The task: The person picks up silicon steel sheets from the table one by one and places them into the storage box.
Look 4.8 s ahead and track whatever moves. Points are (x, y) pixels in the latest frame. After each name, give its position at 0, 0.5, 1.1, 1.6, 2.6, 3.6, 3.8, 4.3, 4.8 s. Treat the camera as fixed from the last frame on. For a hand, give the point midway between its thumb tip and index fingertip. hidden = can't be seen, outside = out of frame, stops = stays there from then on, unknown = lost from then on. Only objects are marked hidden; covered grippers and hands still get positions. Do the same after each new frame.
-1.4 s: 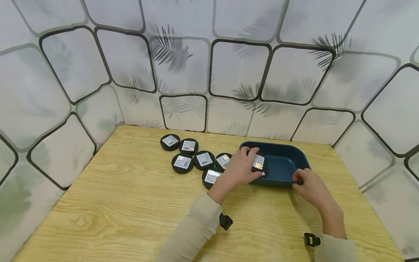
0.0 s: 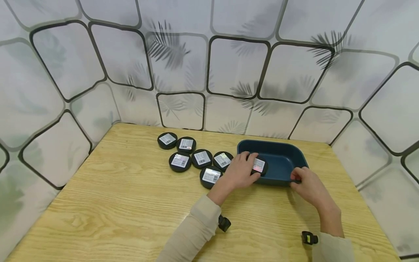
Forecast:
left hand: (258, 163) (245, 158) (218, 156) (206, 157) (195, 154) (180, 153) (181, 155) (187, 159) (191, 163)

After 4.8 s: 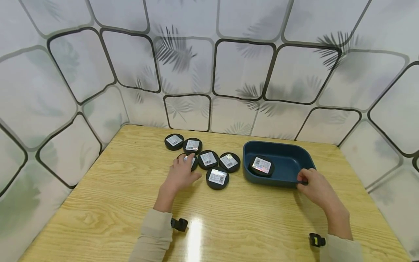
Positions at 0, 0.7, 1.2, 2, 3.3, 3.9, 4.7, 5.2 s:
round black silicon steel disc with white label: (187, 161) (187, 161) (188, 162) (188, 162) (188, 160) (210, 154) (261, 149) (272, 149)
left hand: (197, 164) (193, 163) (189, 161) (188, 161) (188, 157) (211, 152) (261, 148) (275, 148)

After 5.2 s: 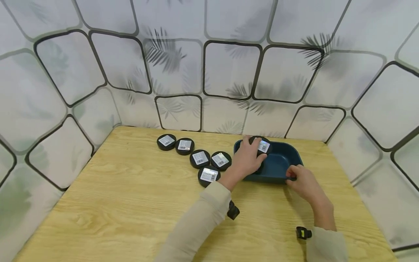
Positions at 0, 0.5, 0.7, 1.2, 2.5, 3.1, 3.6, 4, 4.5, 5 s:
round black silicon steel disc with white label: (261, 146) (274, 152) (274, 156) (276, 161) (273, 154) (272, 154) (254, 152) stops
left hand: (264, 146) (274, 154) (273, 158) (275, 166) (270, 161) (271, 160) (268, 159) (252, 153) (213, 152) (195, 156)

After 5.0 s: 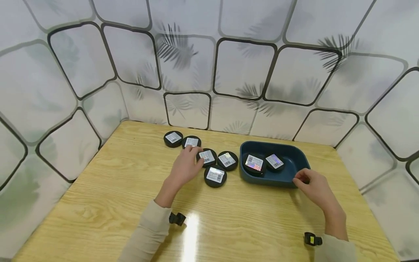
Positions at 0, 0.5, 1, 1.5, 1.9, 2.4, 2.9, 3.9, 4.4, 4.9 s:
round black silicon steel disc with white label: (207, 157) (207, 157) (207, 157) (207, 157) (207, 157) (198, 158) (198, 158) (196, 159) (194, 161) (191, 164)
dark blue plastic storage box: (274, 164) (274, 164) (273, 164) (266, 162) (262, 160) stops
left hand: (202, 155) (196, 153) (193, 153) (201, 160) (211, 171) (199, 162) (198, 162) (197, 158) (193, 160) (188, 165)
right hand: (293, 180) (293, 185) (291, 184) (283, 182) (279, 181) (279, 181) (283, 181) stops

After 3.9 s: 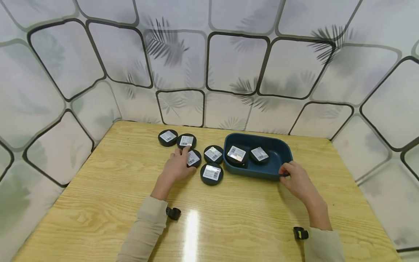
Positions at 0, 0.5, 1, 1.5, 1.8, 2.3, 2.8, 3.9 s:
round black silicon steel disc with white label: (191, 158) (189, 160) (186, 163) (186, 161) (189, 158) (205, 156) (223, 147) (264, 145)
left hand: (192, 156) (189, 159) (184, 164) (184, 162) (187, 158) (204, 155) (221, 147) (262, 146)

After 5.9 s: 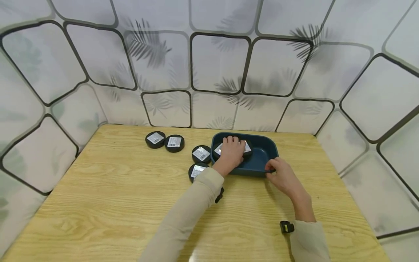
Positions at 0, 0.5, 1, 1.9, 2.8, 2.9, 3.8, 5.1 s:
left hand: (243, 150) (241, 149) (242, 150) (208, 139) (171, 151) (171, 152) (163, 152) (190, 166)

